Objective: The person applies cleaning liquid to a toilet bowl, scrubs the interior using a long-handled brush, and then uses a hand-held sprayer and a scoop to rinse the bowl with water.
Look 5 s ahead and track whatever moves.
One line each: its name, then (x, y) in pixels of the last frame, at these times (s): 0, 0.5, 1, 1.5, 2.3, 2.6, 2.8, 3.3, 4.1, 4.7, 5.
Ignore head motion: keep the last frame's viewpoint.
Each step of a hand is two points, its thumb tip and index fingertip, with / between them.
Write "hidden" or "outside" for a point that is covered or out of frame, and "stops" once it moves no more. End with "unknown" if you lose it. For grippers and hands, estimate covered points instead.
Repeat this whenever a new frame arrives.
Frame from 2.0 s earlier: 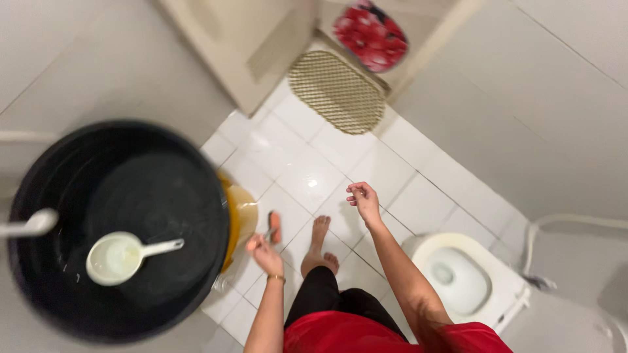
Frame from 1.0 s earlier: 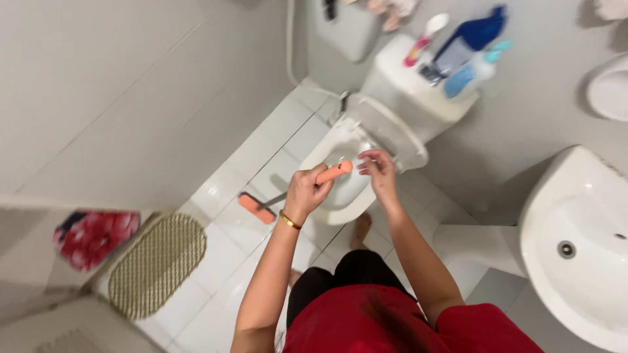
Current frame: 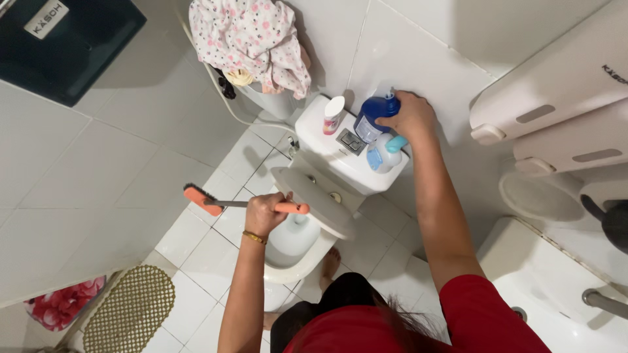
long-handled orange scrub brush: (245, 204) (245, 198) (211, 222) (181, 281) (156, 327) (158, 319) (158, 323) (171, 327) (194, 319) (190, 309) (187, 312)
dark blue toilet cleaner bottle: (376, 116) (382, 107) (383, 93) (222, 256) (256, 276) (287, 260) (291, 256) (296, 278) (358, 295) (346, 286) (304, 266)
left hand: (291, 195)/(281, 206) (288, 187)/(276, 202) (253, 200)/(246, 215) (205, 276)/(199, 251) (199, 323)/(193, 317) (194, 314)/(183, 320) (190, 314)/(186, 320) (196, 311)/(199, 320) (223, 305)/(222, 316) (219, 295)/(220, 306) (214, 297)/(215, 310)
right hand: (377, 126)/(395, 95) (385, 112)/(396, 88) (389, 117)/(402, 86) (216, 275)/(210, 245) (236, 279)/(242, 272) (260, 266)/(270, 257) (261, 266)/(273, 254) (265, 296)/(274, 273) (330, 313)/(347, 285) (313, 310)/(327, 283) (273, 297)/(285, 265)

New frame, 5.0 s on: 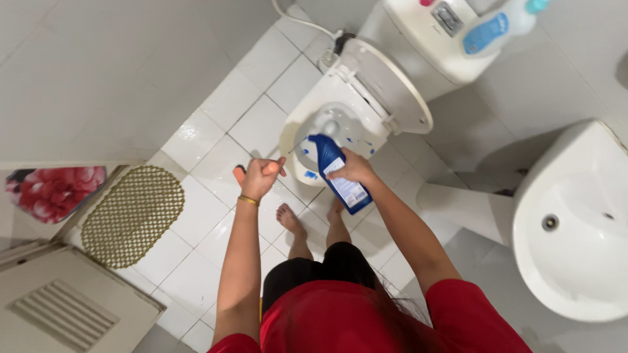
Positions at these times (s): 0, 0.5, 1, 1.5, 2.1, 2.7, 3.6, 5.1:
long-handled orange scrub brush: (254, 173) (265, 156) (295, 92) (307, 79) (309, 74) (298, 78) (334, 176) (305, 180)
dark blue toilet cleaner bottle: (339, 175) (368, 126) (448, 21) (422, 11) outside outside stops
left hand: (284, 160)/(281, 175) (296, 142)/(295, 153) (331, 77)/(321, 93) (334, 72)/(328, 87) (327, 70)/(327, 82) (325, 78)/(321, 88) (327, 212)/(332, 194) (283, 191)/(287, 186)
right hand: (331, 179)/(340, 153) (364, 127)/(378, 100) outside outside outside outside (338, 168)/(328, 166) (301, 176)/(296, 177)

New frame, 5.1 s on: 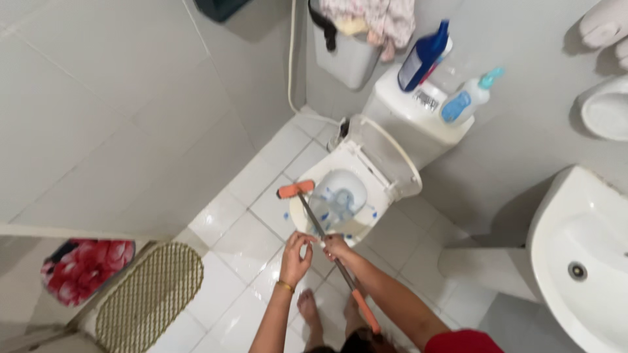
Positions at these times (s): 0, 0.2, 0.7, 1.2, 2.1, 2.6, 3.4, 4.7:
long-handled orange scrub brush: (327, 241) (341, 232) (331, 240) (337, 270) (410, 301) (413, 265) (404, 243) (372, 305)
left hand: (309, 249)/(313, 243) (316, 255)/(320, 243) (344, 292)/(354, 269) (344, 305)/(349, 274) (392, 326)/(395, 294) (379, 316)/(380, 286) (348, 281)/(347, 255) (371, 312)/(378, 288)
right hand: (323, 238)/(319, 239) (334, 216)/(333, 215) (324, 233)/(323, 232) (328, 265)/(323, 263) (403, 303)/(400, 295) (405, 254)/(406, 258) (395, 236)/(393, 237) (372, 313)/(362, 299)

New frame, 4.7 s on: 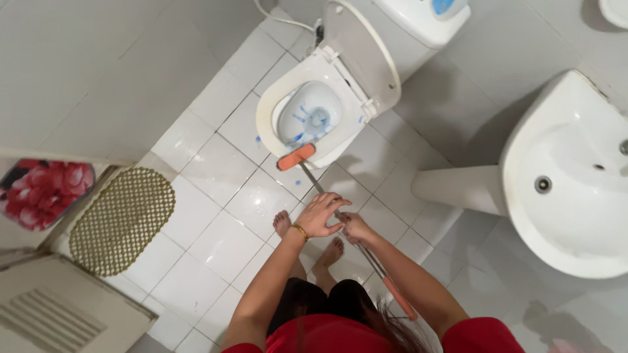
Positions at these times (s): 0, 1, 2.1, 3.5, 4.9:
long-handled orange scrub brush: (345, 222) (331, 201) (300, 182) (365, 198) (308, 177)
left hand: (342, 225)/(349, 202) (314, 212)/(315, 190) (295, 201)/(293, 187) (328, 229)/(330, 223) (238, 182)/(256, 168)
right hand: (345, 229)/(336, 217) (326, 194)/(320, 198) (296, 173)/(291, 174) (359, 187)/(351, 190) (311, 171)/(310, 164)

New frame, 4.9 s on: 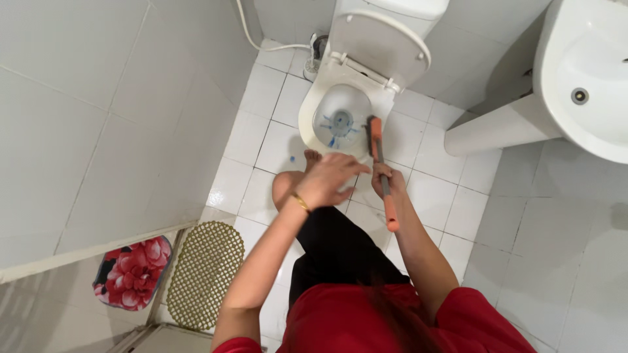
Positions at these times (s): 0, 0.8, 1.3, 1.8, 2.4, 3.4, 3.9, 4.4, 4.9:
long-handled orange scrub brush: (382, 171) (381, 180) (398, 145) (399, 133) (348, 158) (347, 187) (380, 202) (381, 167) (383, 159)
left hand: (352, 191)/(367, 172) (336, 230)/(350, 210) (367, 219)/(394, 209) (392, 196)/(394, 186) (384, 207)/(375, 206) (384, 229)/(370, 229) (390, 259)/(387, 257) (407, 229)/(401, 224) (394, 200)/(385, 205)
right hand: (382, 165)/(380, 159) (383, 172)/(379, 168) (401, 132)/(397, 126) (397, 128)/(395, 120) (342, 156)/(333, 155) (339, 180)/(334, 181) (373, 191)/(368, 193) (377, 157)/(369, 155) (380, 152)/(381, 150)

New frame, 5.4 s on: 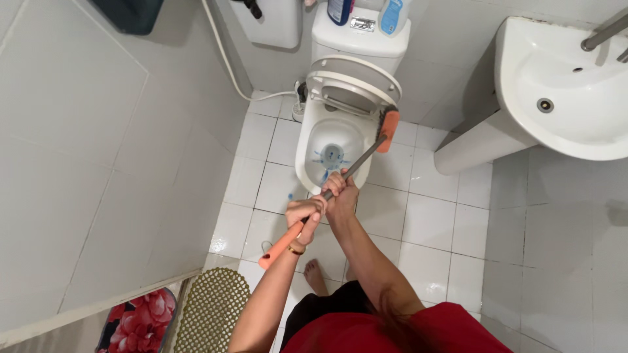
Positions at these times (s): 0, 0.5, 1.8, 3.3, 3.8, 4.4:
long-handled orange scrub brush: (339, 181) (317, 168) (282, 180) (333, 206) (458, 296) outside
left hand: (320, 212)/(313, 221) (298, 201)/(292, 209) (266, 204)/(273, 215) (330, 202)/(336, 185) (437, 296)/(448, 290) outside
right hand: (350, 173)/(346, 175) (334, 154)/(326, 154) (293, 159)/(285, 166) (324, 208)/(324, 205) (459, 295)/(459, 294) outside

